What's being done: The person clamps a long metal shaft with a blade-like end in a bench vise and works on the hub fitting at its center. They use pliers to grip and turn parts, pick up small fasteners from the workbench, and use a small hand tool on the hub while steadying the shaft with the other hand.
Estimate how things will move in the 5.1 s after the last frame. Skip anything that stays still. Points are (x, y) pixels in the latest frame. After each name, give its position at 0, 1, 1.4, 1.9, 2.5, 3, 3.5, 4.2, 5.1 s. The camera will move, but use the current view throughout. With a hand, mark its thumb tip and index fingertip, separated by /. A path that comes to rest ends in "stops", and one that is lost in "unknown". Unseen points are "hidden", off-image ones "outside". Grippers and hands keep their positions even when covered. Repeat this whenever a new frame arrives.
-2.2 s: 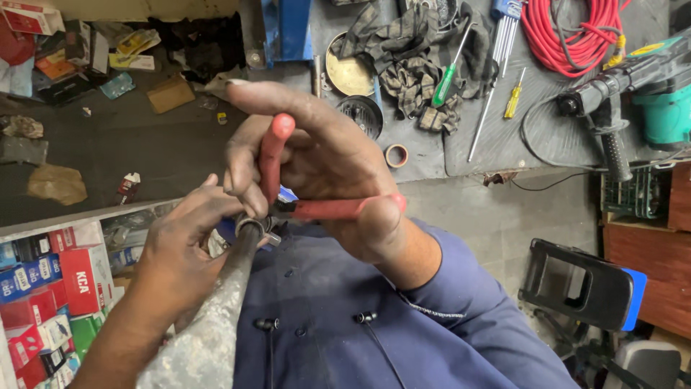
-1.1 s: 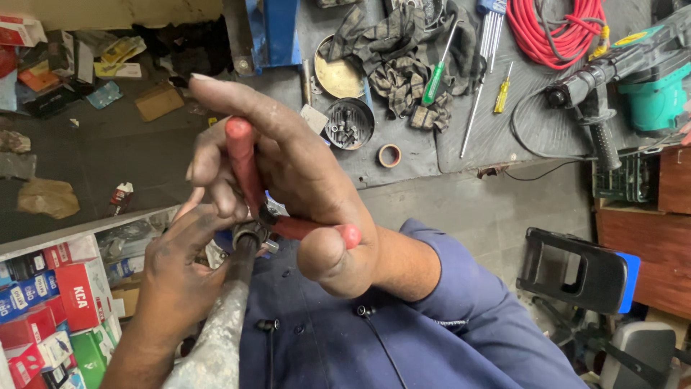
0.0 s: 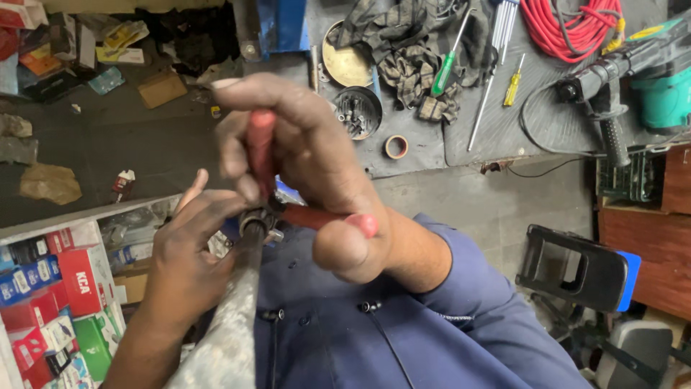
red-handled circlip pliers: (285, 203) (294, 217) (280, 254) (272, 293) (325, 231) (255, 219) (524, 192) (664, 156) (473, 167)
small yellow screwdriver: (514, 84) (514, 84) (514, 84) (514, 84) (514, 84) (514, 84) (514, 84) (582, 67) outside
left hand: (257, 231)/(248, 203) (252, 236)/(247, 204) (255, 241)/(251, 201) (256, 249)/(244, 200) (246, 248)/(235, 207) (244, 251)/(232, 205) (381, 261)/(386, 249) (520, 96)/(515, 78) (407, 306)/(400, 297)
right hand: (351, 243)/(231, 82) (321, 269)/(241, 108) (298, 309)/(272, 156) (324, 370)/(305, 233) (344, 223)/(290, 199) (277, 247)/(281, 102) (577, 204)/(584, 122) outside (593, 110)/(509, 61)

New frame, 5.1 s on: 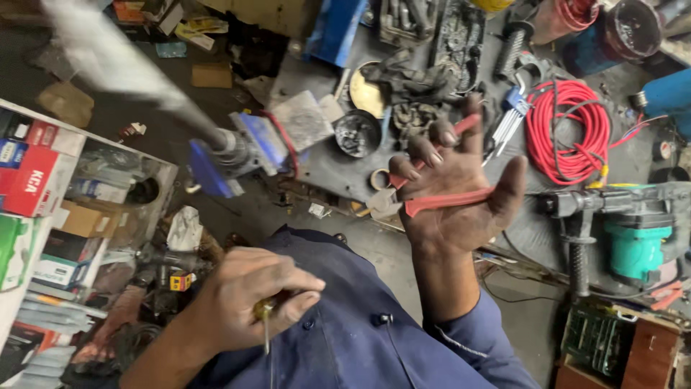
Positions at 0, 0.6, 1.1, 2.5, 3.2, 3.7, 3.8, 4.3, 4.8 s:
red-handled circlip pliers: (423, 186) (272, 128) (258, 102) (189, 129) (235, 43) (168, 122) (172, 124) (213, 144) (239, 141)
small yellow screwdriver: (265, 319) (149, 267) (158, 258) (196, 206) (208, 187) (214, 173) (214, 172) (223, 171) (230, 170)
left hand: (315, 290)/(312, 280) (196, 254)/(194, 242) (202, 244)/(200, 231) (212, 212)/(202, 189) (214, 209)/(204, 187) (219, 202)/(215, 189) (222, 199)/(216, 190) (247, 221)/(231, 191) (249, 206)/(236, 184)
right hand: (530, 164)/(476, 105) (341, 99)/(322, 10) (294, 78)/outside (164, 126)/(253, 57) (236, 34)/(249, 54) (144, 128)/(236, 56) (154, 128)/(238, 57) (234, 125)/(258, 43) (266, 104)/(275, 16)

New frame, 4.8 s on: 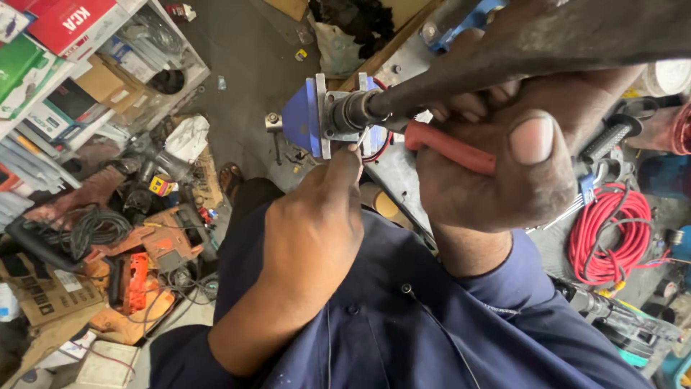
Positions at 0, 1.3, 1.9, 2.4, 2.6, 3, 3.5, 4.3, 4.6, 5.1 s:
red-handled circlip pliers: (437, 140) (441, 138) (443, 138) (444, 130) (441, 139) (442, 141) (514, 210) outside outside outside
small yellow screwdriver: (357, 144) hidden hidden hidden hidden hidden (326, 193) (517, 281) hidden hidden
left hand: (346, 185)/(349, 159) (349, 189)/(350, 157) (347, 185)/(353, 153) (348, 186)/(355, 151) (352, 181)/(354, 157) (353, 173)/(352, 151) (324, 206)/(322, 180) (492, 353)/(500, 344) outside outside
right hand: (540, 134)/(584, 31) (548, 126)/(569, 19) (549, 123)/(559, 21) (540, 122)/(588, 4) (540, 135)/(603, 8) (539, 161)/(604, 31) (615, 310)/(635, 199) outside outside outside

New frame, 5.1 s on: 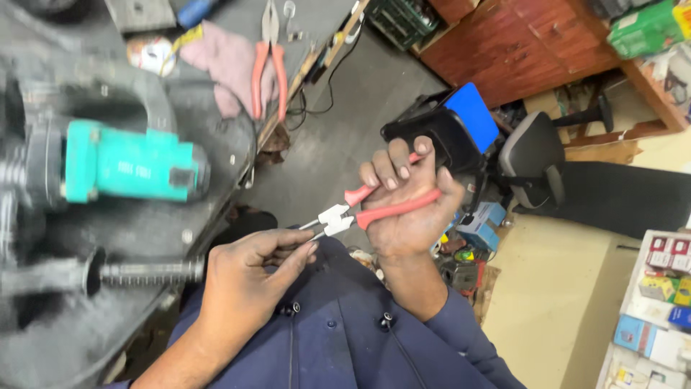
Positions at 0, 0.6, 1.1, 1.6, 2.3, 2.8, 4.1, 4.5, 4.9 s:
red-handled circlip pliers: (369, 205) (314, 90) (317, 32) (326, 17) (327, 22) outside (346, 17) stops
red-handled combination pliers: (269, 59) (269, 59) (269, 59) (269, 59) (271, 48) (250, 66) (269, 88) stops
left hand: (305, 249)/(307, 233) (251, 83)/(250, 66) (285, 30)/(273, 24) (296, 51)/(293, 51) (304, 43)/(266, 31) (263, 65)/(248, 73) (258, 77)/(237, 36) (266, 67)/(238, 61) (263, 69)/(234, 51)
right hand: (446, 172)/(420, 159) (351, 111)/(340, 60) (327, 16)/outside (336, 11)/outside (348, 16)/(352, 27) (371, 11)/(358, 18) (369, 28)/(374, 4) (368, 31)/(369, 7) (367, 28)/(368, 6)

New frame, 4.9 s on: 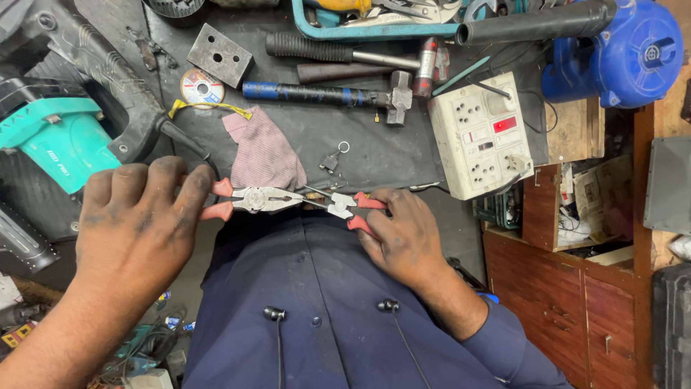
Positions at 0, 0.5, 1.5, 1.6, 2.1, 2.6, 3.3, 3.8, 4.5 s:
red-handled circlip pliers: (350, 209) (348, 207) (344, 188) (345, 184) (371, 184) (316, 210) outside outside outside
red-handled combination pliers: (238, 199) (237, 198) (241, 169) (244, 164) (244, 158) (268, 169) (236, 191) stops
left hand: (208, 201)/(199, 169) (210, 202)/(200, 170) (225, 172)/(186, 168) (231, 166)/(193, 162) (232, 172)/(202, 157) (250, 193)/(242, 168) outside outside outside
right hand: (363, 232)/(374, 222) (361, 234)/(372, 223) (344, 215)/(359, 203) (345, 210)/(360, 200) (370, 212)/(382, 201) (320, 237)/(329, 227) outside outside unknown

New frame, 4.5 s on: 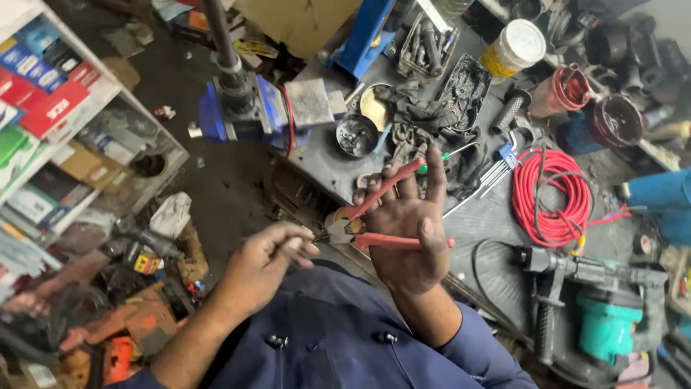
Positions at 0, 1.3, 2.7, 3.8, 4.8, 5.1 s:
red-handled circlip pliers: (373, 219) (276, 43) outside (244, 17) (259, 30) (264, 42)
left hand: (296, 236)/(305, 237) (251, 129)/(246, 108) (253, 130)/(259, 114) (249, 123)/(258, 113) (204, 76)/(218, 62) (202, 72)/(211, 60)
right hand: (429, 230)/(431, 150) (318, 64)/(377, 24) outside (216, 16)/outside (239, 9)/(291, 13) (247, 29)/(292, 19)

